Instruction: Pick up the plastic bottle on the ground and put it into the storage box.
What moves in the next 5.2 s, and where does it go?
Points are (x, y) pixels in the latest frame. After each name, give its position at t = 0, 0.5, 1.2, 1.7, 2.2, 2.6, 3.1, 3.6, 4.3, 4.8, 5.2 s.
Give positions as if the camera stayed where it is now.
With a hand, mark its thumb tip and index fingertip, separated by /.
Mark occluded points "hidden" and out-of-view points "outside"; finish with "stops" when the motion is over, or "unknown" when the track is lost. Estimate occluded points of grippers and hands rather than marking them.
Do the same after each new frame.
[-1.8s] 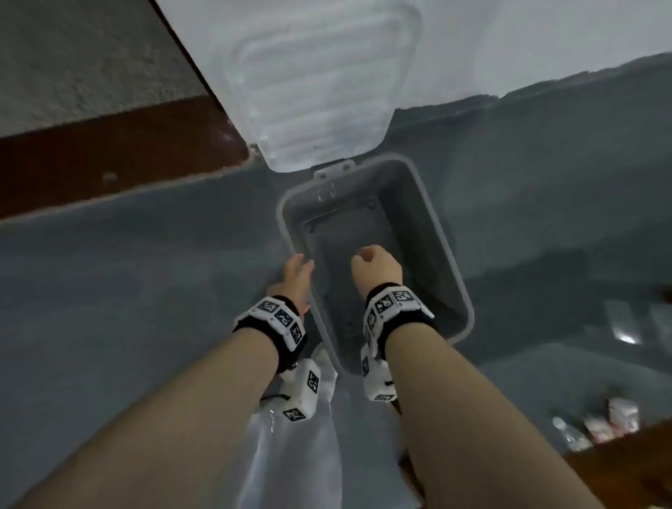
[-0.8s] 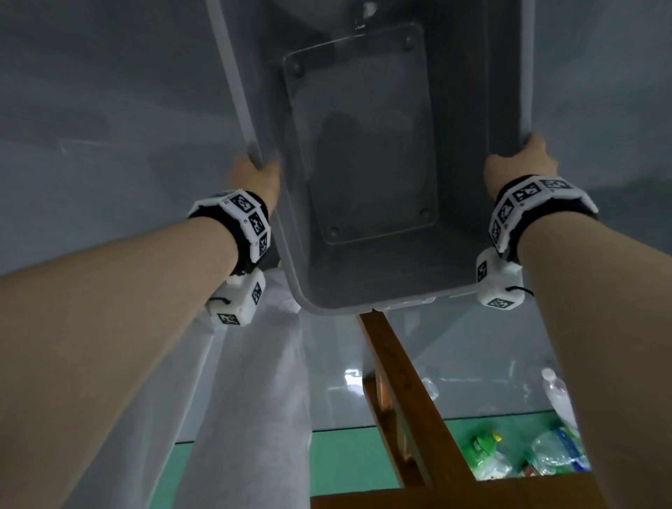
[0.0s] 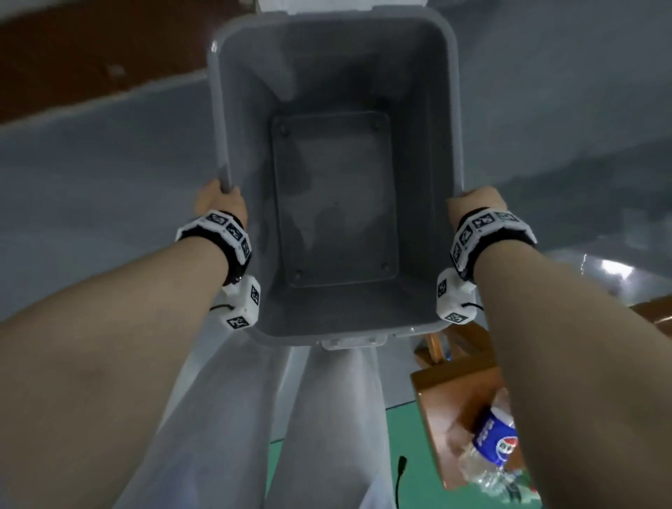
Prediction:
gray plastic storage box: (338, 178) (261, 241) (252, 442) outside outside outside outside outside outside outside (580, 493)
left hand: (231, 186)/(226, 193) (35, 251)/(47, 244) outside outside outside outside outside outside outside outside outside
right hand: (458, 206)/(460, 212) (392, 325)/(415, 316) outside outside outside outside outside outside outside outside outside

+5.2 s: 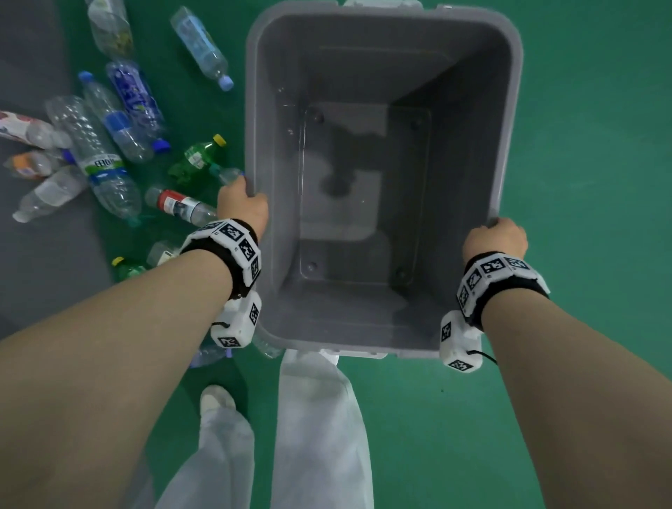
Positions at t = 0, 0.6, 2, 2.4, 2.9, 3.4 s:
gray plastic storage box: (376, 180) (392, 185) (413, 221) stops
small clear bottle with purple label and cap: (210, 355) (210, 355) (210, 355) (210, 355) (190, 374) (161, 368)
clear water bottle with green cap and blue-green label: (251, 325) (251, 325) (251, 325) (250, 320) (230, 337) (200, 344)
left hand: (259, 197)/(260, 190) (279, 213)/(265, 189) (198, 363)/(192, 355) (200, 352)/(189, 343) (193, 374)/(190, 368) (179, 386)/(165, 370)
right hand: (487, 232)/(487, 228) (435, 246)/(465, 226) (237, 330)/(246, 313) (241, 336)/(258, 316) (217, 357)/(237, 334) (178, 374)/(207, 339)

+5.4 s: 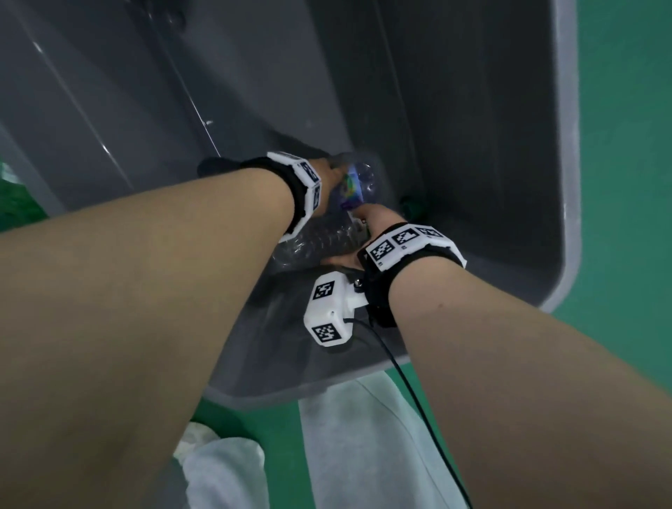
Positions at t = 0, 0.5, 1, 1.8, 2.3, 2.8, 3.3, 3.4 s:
small clear bottle with purple label and cap: (352, 184) (326, 193) stops
small Coca-Cola bottle with red label: (240, 261) (240, 261) (240, 261) (240, 261) (241, 261) (223, 275) (102, 379) (74, 387)
clear bottle with dark green label and white cap: (243, 354) (243, 354) (243, 354) (243, 354) (260, 341) (275, 330) (216, 406) (199, 409)
left hand: (323, 206)/(342, 165) (328, 225)/(334, 220) (106, 388)/(128, 374) (173, 404)/(186, 397) (241, 281)/(232, 291) (228, 283)/(213, 295) (97, 417)/(85, 391) (68, 436)/(55, 401)

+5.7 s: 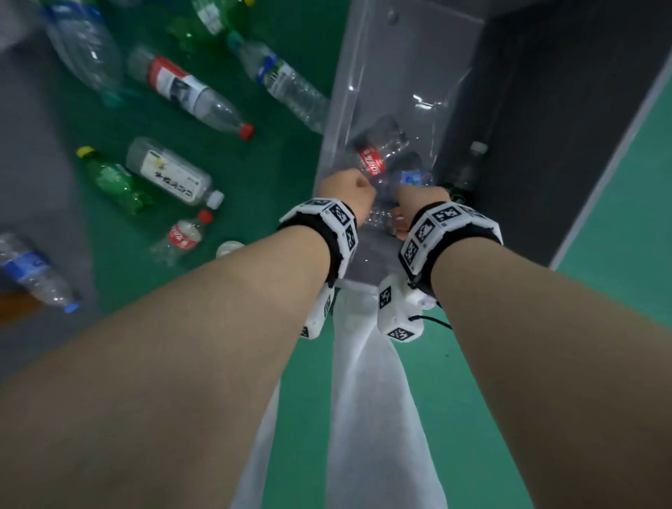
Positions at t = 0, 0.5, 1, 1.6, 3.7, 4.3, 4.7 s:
small Coca-Cola bottle with red label: (184, 235) (184, 235) (184, 235) (189, 238) (449, 168) (431, 184) (421, 193)
square clear bottle with white label: (173, 174) (173, 174) (173, 174) (168, 171) (449, 228) (419, 228) (401, 228)
left hand: (370, 190)/(374, 198) (198, 216)/(211, 220) (154, 260)/(148, 266) (187, 255)/(171, 238) (456, 195)/(432, 170) unknown
right hand: (396, 188)/(398, 194) (301, 192)/(323, 177) (160, 203)/(175, 196) (169, 194)/(185, 160) (444, 247)/(452, 216) unknown

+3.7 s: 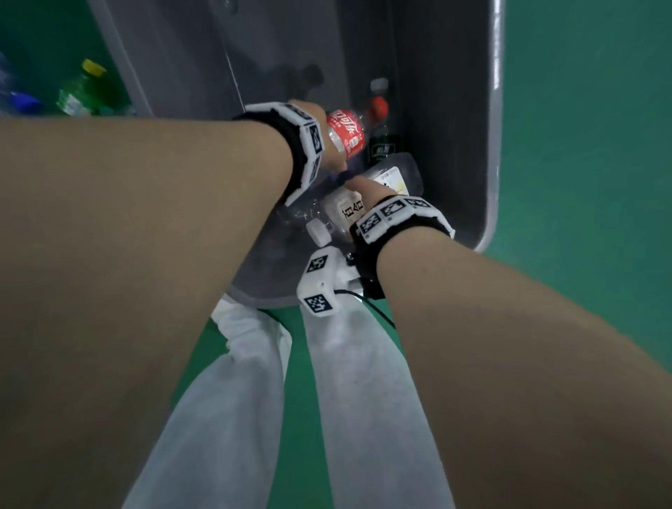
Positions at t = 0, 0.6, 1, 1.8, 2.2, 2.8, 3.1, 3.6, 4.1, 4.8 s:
small Coca-Cola bottle with red label: (345, 131) (343, 154) (342, 167) stops
square clear bottle with white label: (365, 197) (345, 205) (333, 210) stops
clear bottle with blue label and blue cap: (84, 372) (84, 372) (84, 372) (84, 372) (84, 372) (69, 376) (77, 362) (73, 351) (55, 283) (231, 133)
green Sprite bottle with yellow cap: (97, 278) (97, 278) (97, 278) (97, 278) (97, 278) (98, 265) (103, 270) (93, 290) (98, 261) (324, 180)

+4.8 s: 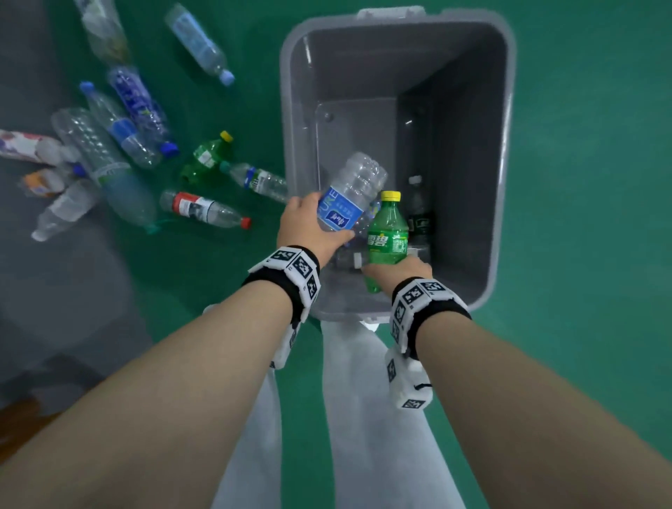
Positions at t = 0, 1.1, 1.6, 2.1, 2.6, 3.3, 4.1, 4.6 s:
clear bottle with blue label and blue cap: (344, 202) (374, 195) (360, 175) stops
green Sprite bottle with yellow cap: (386, 237) (409, 221) (397, 188) stops
clear bottle with red-white label and red cap: (205, 210) (205, 210) (205, 210) (205, 210) (205, 210) (184, 202) (187, 184) (262, 125)
clear water bottle with green cap and blue-green label: (257, 180) (257, 180) (257, 180) (257, 180) (257, 180) (256, 172) (213, 159) (304, 154)
left hand: (354, 231)/(326, 200) (376, 205)/(369, 207) (382, 211)/(376, 213) (298, 199)/(303, 202) (197, 208)/(206, 216) (198, 203)/(182, 218) (203, 199)/(181, 199) (275, 155)/(249, 138)
right hand: (361, 266)/(387, 271) (409, 226)/(415, 232) (413, 226)/(415, 238) (318, 194)/(313, 200) (218, 187)/(215, 192) (262, 189)/(268, 162) (207, 180)/(230, 168) (280, 149)/(318, 155)

